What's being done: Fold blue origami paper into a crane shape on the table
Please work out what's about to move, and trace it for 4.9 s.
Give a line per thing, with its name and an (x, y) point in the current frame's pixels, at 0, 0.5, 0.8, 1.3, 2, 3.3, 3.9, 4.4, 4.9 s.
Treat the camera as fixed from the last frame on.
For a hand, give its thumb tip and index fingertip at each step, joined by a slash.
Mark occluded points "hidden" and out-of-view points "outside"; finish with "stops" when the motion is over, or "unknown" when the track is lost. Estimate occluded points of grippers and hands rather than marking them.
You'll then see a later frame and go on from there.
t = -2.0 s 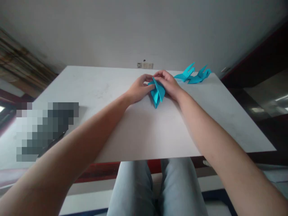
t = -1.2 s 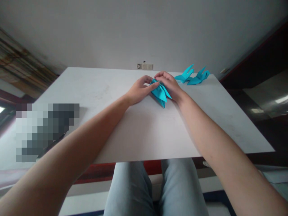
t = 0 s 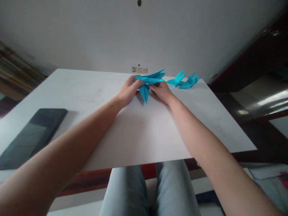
creased blue origami paper: (148, 82) (147, 80) (147, 90) (146, 86) (143, 84) (146, 90) (147, 81) (141, 79) (135, 89)
left hand: (145, 79)/(142, 79) (141, 73)/(143, 83) (146, 87)/(144, 84) (145, 85)/(140, 85) (141, 80)/(138, 84) (144, 89)/(137, 80) unknown
right hand: (143, 82)/(146, 83) (147, 78)/(150, 80) (143, 86)/(148, 80) (143, 87)/(149, 81) (140, 89)/(143, 85) (139, 85)/(144, 86) (155, 75)/(156, 76) (153, 77)/(153, 77) (147, 89)/(148, 73)

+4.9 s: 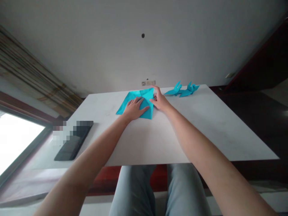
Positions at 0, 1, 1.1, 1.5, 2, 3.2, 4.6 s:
creased blue origami paper: (138, 103) (130, 105) (127, 106) (132, 102) (119, 102) (113, 104) (113, 104)
blue origami crane: (175, 91) (175, 91) (175, 91) (175, 91) (175, 91) (164, 92) (156, 97)
left hand: (148, 106)/(144, 98) (127, 145)/(119, 126) (127, 145)/(119, 127) (128, 145)/(121, 130) (129, 145)/(123, 130) (127, 130)/(123, 122) (155, 95)/(154, 102)
right hand: (150, 101)/(149, 88) (140, 106)/(140, 101) (137, 100)/(140, 98) (130, 107)/(136, 96) (96, 107)/(105, 97) (165, 98)/(164, 95) (157, 101)/(161, 101)

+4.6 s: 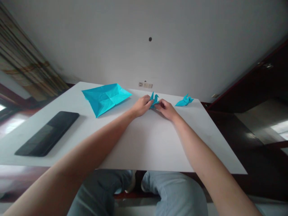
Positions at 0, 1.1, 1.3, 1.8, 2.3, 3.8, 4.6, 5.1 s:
left hand: (152, 100)/(151, 106) (155, 103)/(152, 97) (155, 103)/(154, 99) (156, 102)/(155, 101) (156, 103)/(154, 96) (155, 103)/(156, 98) (156, 102)/(156, 102) (158, 107)/(155, 104)
right hand: (153, 105)/(157, 107) (156, 103)/(159, 103) (156, 103)/(159, 101) (158, 100)/(164, 98) (158, 101)/(162, 100) (162, 97)/(162, 104) (162, 97)/(162, 102) (158, 102)/(161, 102)

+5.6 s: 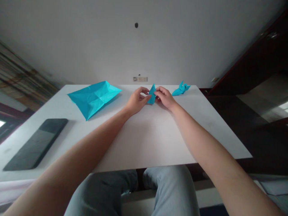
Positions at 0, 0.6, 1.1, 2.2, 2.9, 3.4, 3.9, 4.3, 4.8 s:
right hand: (153, 92)/(156, 94) (152, 94)/(155, 94) (150, 95)/(155, 94) (149, 97)/(149, 90) (148, 96)/(153, 95) (146, 101)/(152, 97) (149, 98)/(152, 92) (149, 96)/(154, 92) (148, 98)/(150, 100)

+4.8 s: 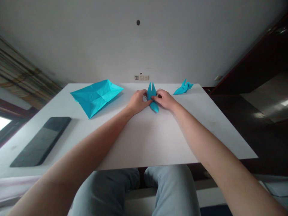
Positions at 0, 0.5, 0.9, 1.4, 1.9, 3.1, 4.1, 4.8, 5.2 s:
blue origami crane: (152, 98) (151, 91) (151, 88) (152, 94) (153, 96) (152, 96) (150, 98) stops
left hand: (150, 100)/(148, 96) (150, 90)/(146, 90) (153, 90)/(147, 84) (150, 90)/(148, 93) (153, 93)/(149, 94) (151, 93)/(144, 87) (152, 103)/(150, 90) (151, 93)/(146, 87) (152, 94)/(147, 94)
right hand: (150, 97)/(152, 98) (149, 96)/(152, 97) (153, 91)/(156, 94) (152, 90)/(156, 95) (151, 92)/(157, 90) (152, 94)/(156, 88) (151, 101)/(153, 93) (154, 95)/(158, 88) (152, 95)/(155, 91)

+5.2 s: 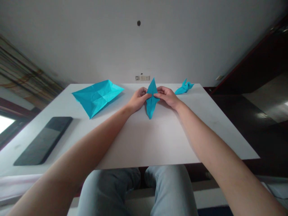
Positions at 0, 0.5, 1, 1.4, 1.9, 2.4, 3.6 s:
left hand: (152, 94)/(148, 94) (153, 94)/(148, 91) (152, 90)/(144, 92) (152, 92)/(150, 92) (153, 90)/(151, 95) (152, 88)/(147, 97) (154, 90)/(146, 98)
right hand: (153, 95)/(155, 91) (154, 95)/(157, 89) (154, 91)/(157, 90) (153, 91)/(156, 89) (154, 88)/(157, 96) (156, 85)/(156, 96) (151, 94)/(151, 97)

